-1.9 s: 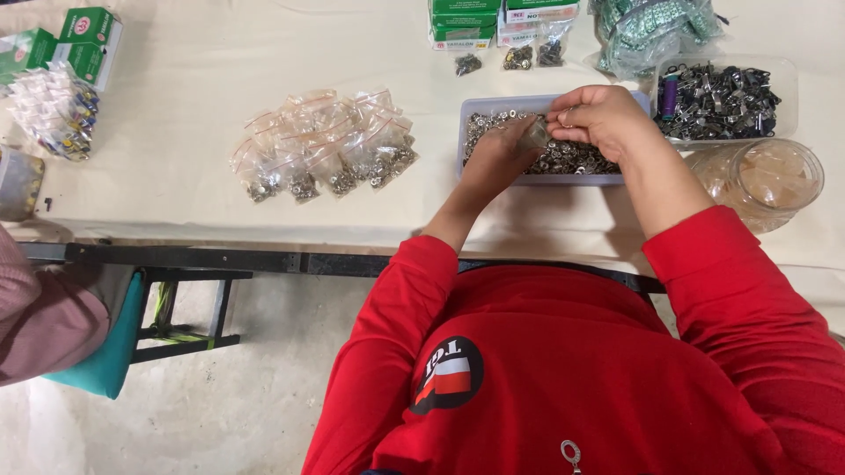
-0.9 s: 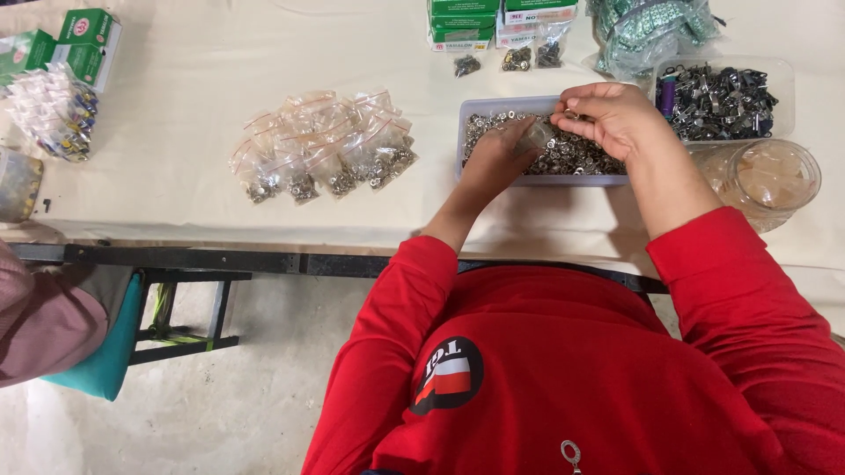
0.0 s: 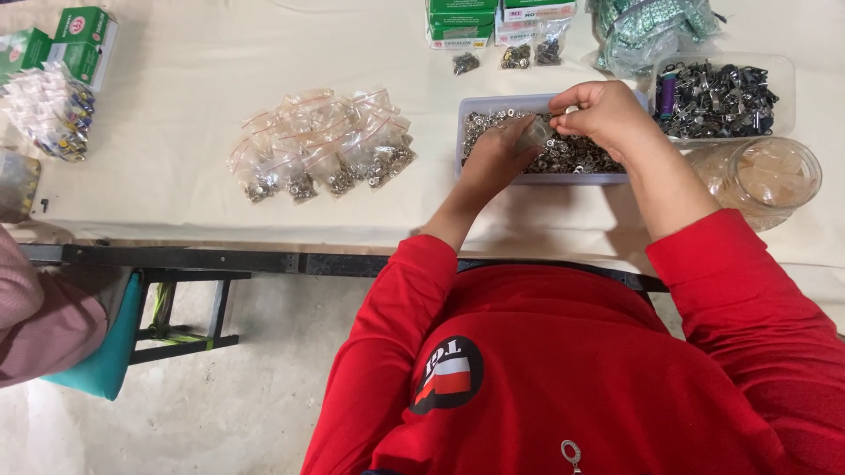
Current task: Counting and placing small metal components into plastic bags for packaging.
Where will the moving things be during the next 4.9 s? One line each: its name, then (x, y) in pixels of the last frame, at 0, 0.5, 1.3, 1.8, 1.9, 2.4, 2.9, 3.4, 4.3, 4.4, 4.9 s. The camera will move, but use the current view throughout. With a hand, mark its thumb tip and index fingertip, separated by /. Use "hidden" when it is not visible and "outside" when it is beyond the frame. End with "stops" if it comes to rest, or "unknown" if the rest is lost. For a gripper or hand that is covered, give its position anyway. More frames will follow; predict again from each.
right hand: (559, 125)/(551, 106) (555, 118)/(552, 109) (565, 117)/(554, 103) (560, 115)/(556, 105) (561, 120)/(551, 107) (563, 115)/(554, 104) (559, 105)/(542, 95) (559, 164)/(548, 150) (549, 133)/(542, 119) (549, 134)/(547, 119) (555, 127)/(544, 120)

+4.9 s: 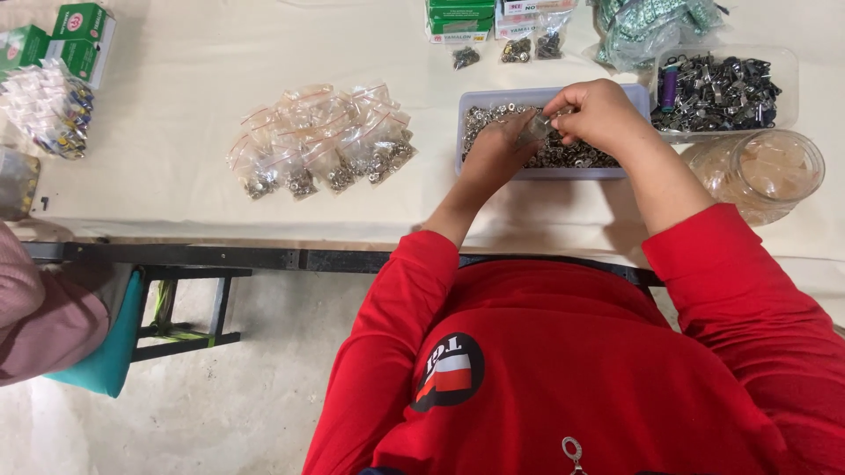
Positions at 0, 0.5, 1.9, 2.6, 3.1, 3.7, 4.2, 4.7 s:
left hand: (538, 146)/(540, 114) (535, 145)/(539, 112) (536, 145)/(541, 113) (540, 143)/(537, 105) (540, 145)/(533, 114) (537, 146)/(533, 113) (536, 146)/(536, 114) (534, 145)/(532, 130)
right hand: (557, 122)/(546, 116) (555, 121)/(543, 109) (551, 118)/(542, 113) (581, 151)/(576, 143) (565, 115)/(563, 111) (557, 107)/(559, 100) (559, 115)/(556, 110) (553, 119)/(552, 111)

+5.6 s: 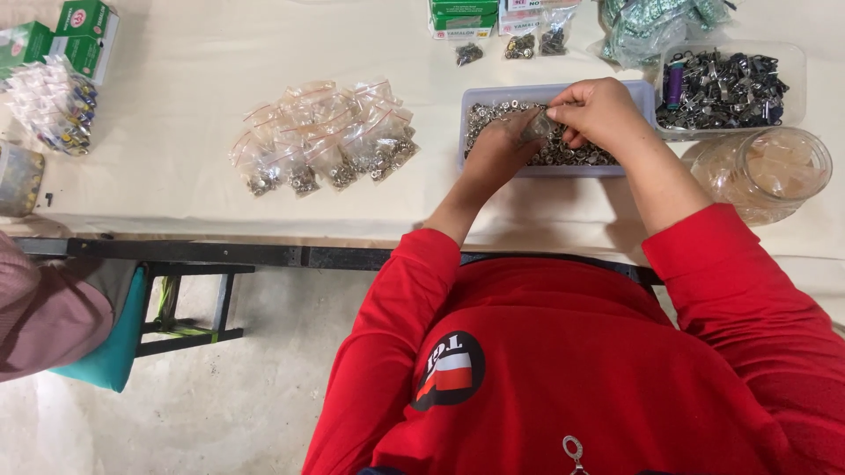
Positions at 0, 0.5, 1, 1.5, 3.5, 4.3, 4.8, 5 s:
small clear zip bag: (537, 127) (536, 127) (535, 129) (537, 137) (343, 160) (344, 167) stops
left hand: (539, 144)/(544, 112) (536, 144)/(543, 108) (522, 102)/(539, 76) (544, 156)/(548, 138) (385, 164)/(328, 143) (549, 174)/(550, 169) (532, 161)/(529, 149) (552, 217)/(538, 120)
right hand: (551, 113)/(548, 112) (551, 113)/(547, 104) (545, 108)/(538, 97) (554, 121)/(556, 114) unknown

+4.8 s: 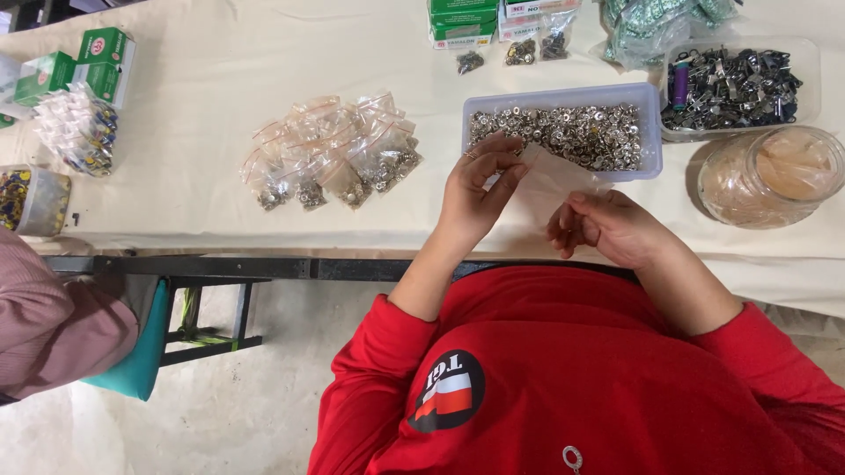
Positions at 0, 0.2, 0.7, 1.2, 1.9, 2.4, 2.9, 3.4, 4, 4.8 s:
small clear zip bag: (552, 185) (548, 188) (528, 184) (536, 230) (446, 170) (486, 128) (526, 131) (530, 131) stops
handful of small metal snaps: hidden hidden hidden hidden hidden hidden hidden (591, 123) (588, 111) (555, 121)
left hand: (525, 168)/(522, 157) (545, 225)/(528, 128) (543, 209)/(548, 162) (546, 245)/(554, 214) (455, 173)/(454, 139) (500, 133)/(490, 96) (533, 145)/(526, 107) (538, 146)/(531, 109) stops
right hand: (574, 195)/(563, 225) (580, 198)/(575, 233) (583, 184)/(572, 157) (541, 243)/(529, 227) (486, 157)/(467, 161) (554, 140)/(546, 141) (571, 150)/(552, 135) (591, 110)/(588, 103) (583, 120)/(573, 96) (553, 119)/(547, 112)

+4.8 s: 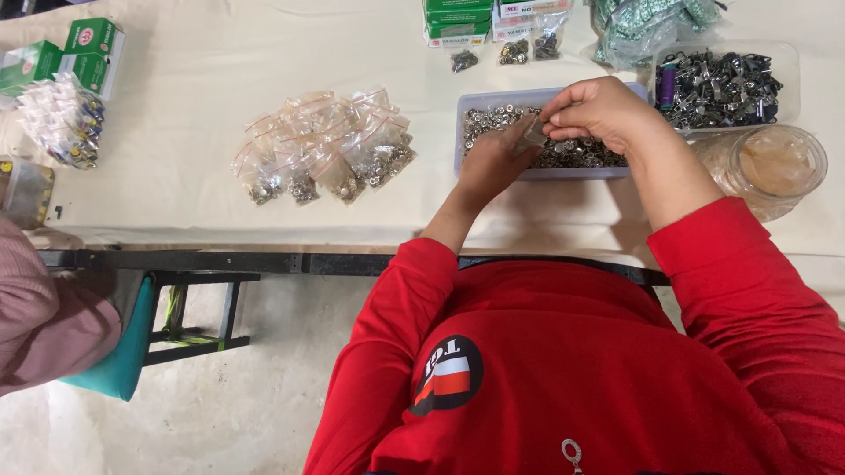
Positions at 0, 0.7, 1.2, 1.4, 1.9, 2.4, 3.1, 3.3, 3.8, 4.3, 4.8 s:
handful of small metal snaps: (553, 123) (552, 119) (570, 110) (558, 115) (561, 111) (564, 111) (549, 117) (546, 122) hidden hidden hidden
right hand: (551, 120)/(545, 114) (550, 122)/(540, 112) (563, 115)/(555, 101) (557, 124)/(545, 112) (562, 110)/(554, 100) (561, 105)/(555, 97) (558, 123)/(540, 110) (553, 124)/(537, 115) (550, 122)/(535, 118) (566, 113)/(550, 109) (562, 152)/(555, 133)

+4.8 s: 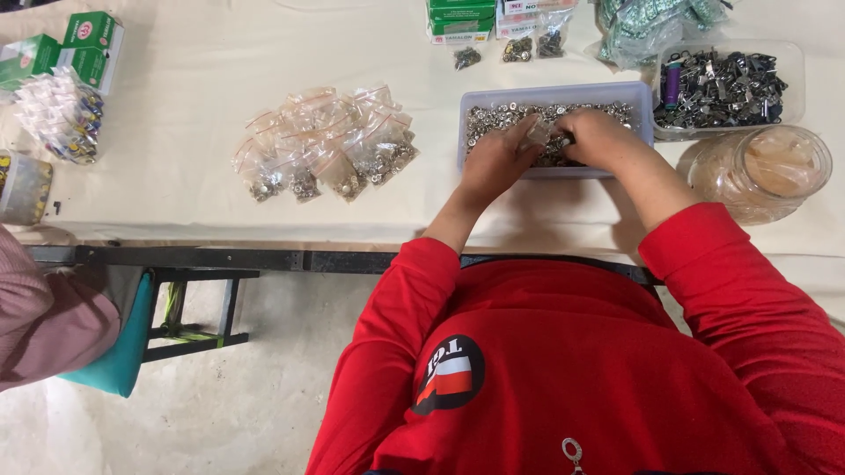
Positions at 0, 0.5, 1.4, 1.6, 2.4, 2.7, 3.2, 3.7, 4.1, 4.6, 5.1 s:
handful of small metal snaps: hidden (579, 124) (556, 123) (554, 124) (555, 119) (571, 111) (555, 120) (551, 122) (555, 122) (579, 107) (555, 118)
right hand: (566, 151)/(558, 132) (582, 122)/(575, 109) (551, 124)/(545, 115) (553, 123)/(548, 113) (556, 118)/(548, 112) (572, 111)/(561, 101) (560, 116)/(548, 109) (558, 123)/(541, 111) (561, 119)/(550, 109) (575, 112)/(564, 96) (566, 119)/(547, 103)

